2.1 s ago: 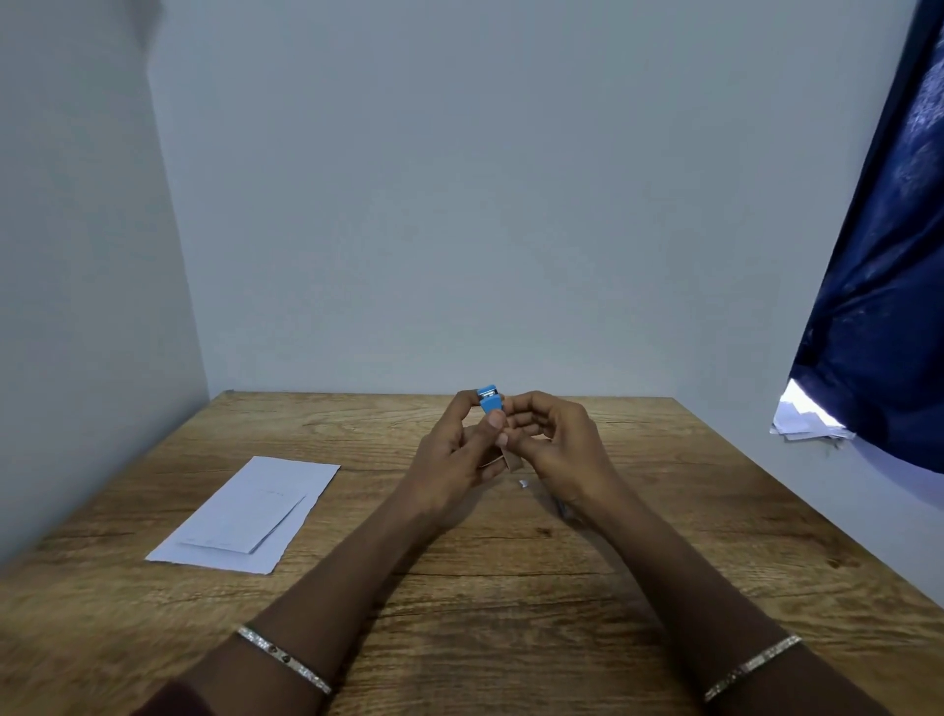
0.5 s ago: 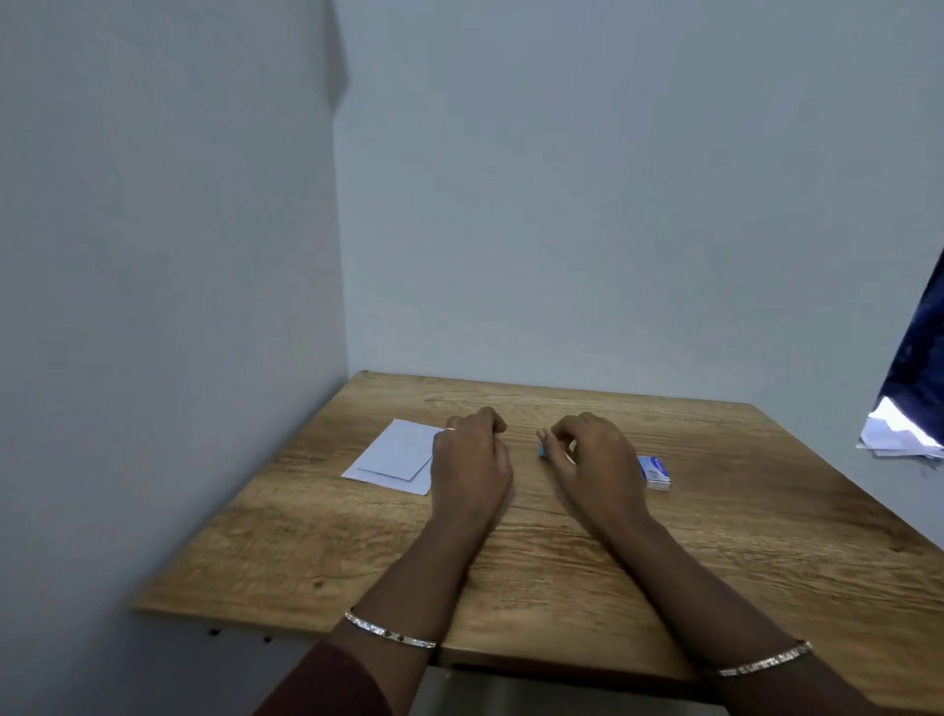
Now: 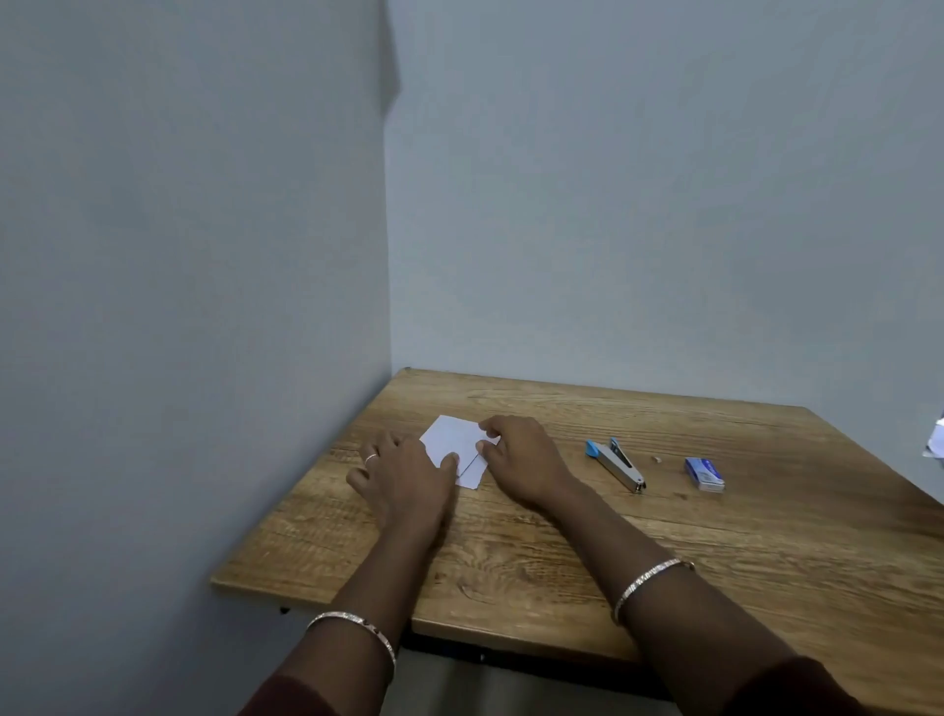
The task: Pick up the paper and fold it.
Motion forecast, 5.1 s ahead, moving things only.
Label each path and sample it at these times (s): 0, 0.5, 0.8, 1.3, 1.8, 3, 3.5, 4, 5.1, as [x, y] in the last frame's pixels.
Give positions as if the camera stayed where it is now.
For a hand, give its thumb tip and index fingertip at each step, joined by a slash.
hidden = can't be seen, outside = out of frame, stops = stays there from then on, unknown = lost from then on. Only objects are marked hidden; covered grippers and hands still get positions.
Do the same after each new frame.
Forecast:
small white paper slip: [456, 446] [454, 445] [471, 428] [587, 408] [603, 397] [613, 430] stops
left hand: [446, 450]/[415, 446] [453, 452]/[409, 443] [453, 427]/[435, 421] [562, 405]/[554, 400] [584, 398]/[576, 385] [594, 402]/[606, 400] [603, 402]/[607, 398] [590, 395]/[576, 385] [606, 406]/[602, 400]
right hand: [480, 439]/[480, 422] [460, 443]/[467, 434] [484, 413]/[485, 424] [622, 388]/[616, 371] [610, 424]/[606, 410] [628, 411]/[627, 400] [632, 411]/[627, 403] [629, 404]/[632, 402] [619, 414]/[620, 401]

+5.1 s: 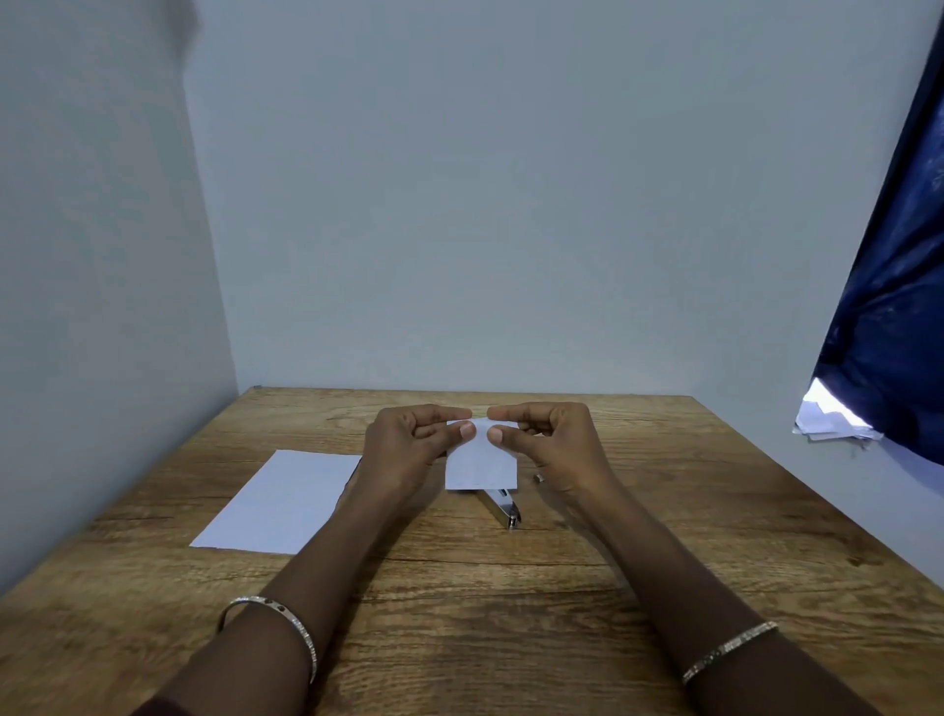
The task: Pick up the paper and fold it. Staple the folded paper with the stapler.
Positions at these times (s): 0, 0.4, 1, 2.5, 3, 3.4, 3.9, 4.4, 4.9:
silver stapler with blue tip: [499, 500] [499, 500] [499, 500] [499, 500] [499, 500] [499, 500] [499, 500] [481, 478] [488, 433]
small white paper slip: [482, 455] [479, 457] [481, 460] [487, 472] [488, 460] [475, 417] [446, 396] [428, 387] [431, 384]
left hand: [472, 424]/[469, 416] [469, 424]/[468, 422] [471, 425]/[469, 425] [478, 439]/[478, 439] [478, 425]/[461, 432] [459, 398]/[468, 439] [448, 420]/[440, 432] [438, 416]/[435, 423] [439, 411]/[434, 428]
right hand: [488, 432]/[491, 415] [489, 432]/[489, 419] [489, 428]/[490, 425] [483, 435]/[487, 439] [488, 433]/[499, 432] [495, 425]/[496, 411] [480, 436]/[494, 404] [467, 482]/[495, 484] [483, 434]/[488, 420]

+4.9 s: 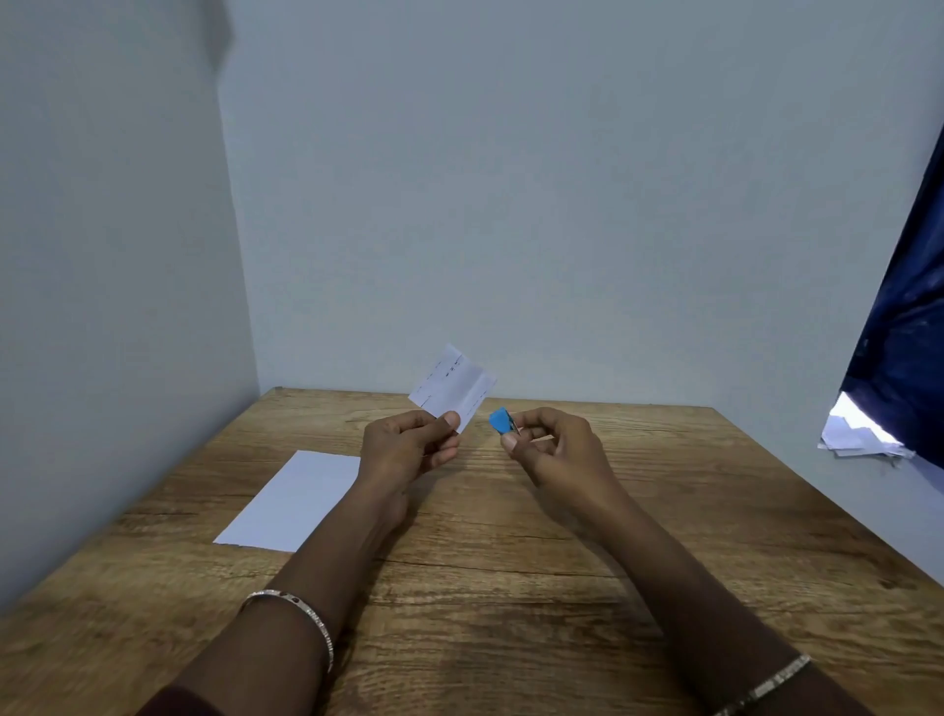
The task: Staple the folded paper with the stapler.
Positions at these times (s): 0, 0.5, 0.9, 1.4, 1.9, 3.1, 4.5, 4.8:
small white paper slip: [451, 390] [475, 390] [486, 392] [488, 395] [480, 396] [488, 402] stops
left hand: [459, 416]/[453, 434] [481, 423]/[469, 434] [482, 418]/[474, 431] [482, 419]/[474, 432] [471, 418]/[465, 432] [482, 418]/[478, 428] [488, 433]/[482, 429] [488, 435]/[481, 430]
right hand: [502, 440]/[507, 427] [496, 442]/[487, 432] [502, 443]/[497, 435] stops

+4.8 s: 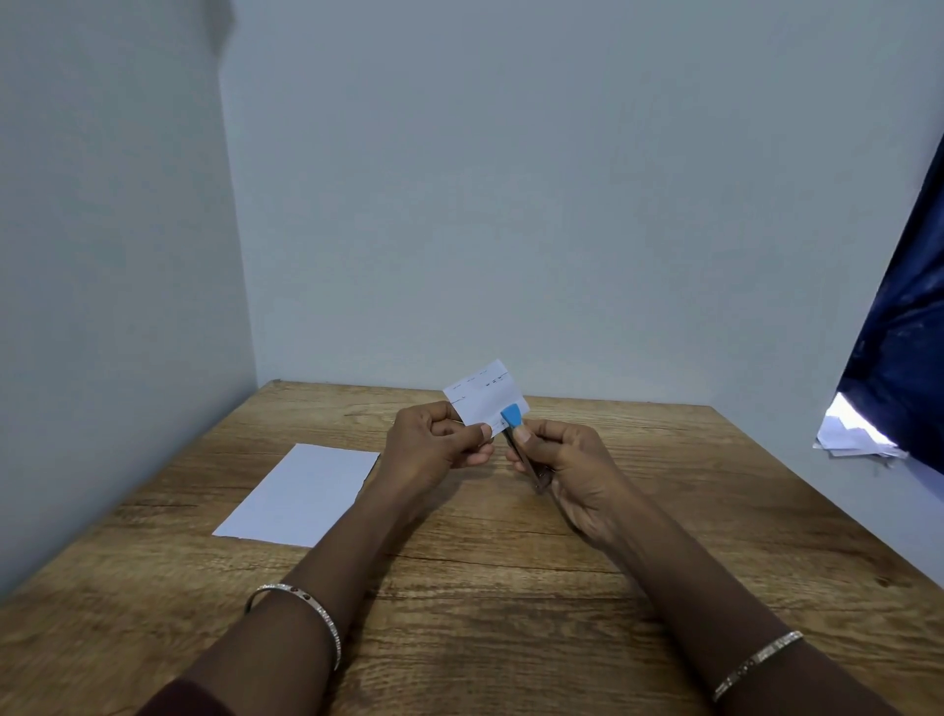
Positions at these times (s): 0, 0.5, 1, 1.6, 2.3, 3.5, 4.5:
silver stapler with blue tip: [522, 447] [526, 444] [519, 449] [526, 493] stops
small white paper slip: [487, 400] [493, 398] [475, 393] [488, 410] [496, 450] [493, 446] [454, 502]
left hand: [489, 431]/[482, 425] [492, 431]/[485, 427] [464, 409]/[460, 418] [469, 414]/[471, 407] [491, 407]/[489, 421] [474, 403]/[484, 429] [424, 435]/[441, 465]
right hand: [512, 433]/[503, 430] [512, 434]/[510, 431] [508, 453]/[526, 439] [508, 444]/[512, 406] [520, 421]/[501, 414] [518, 423]/[517, 400] [466, 519]/[461, 515]

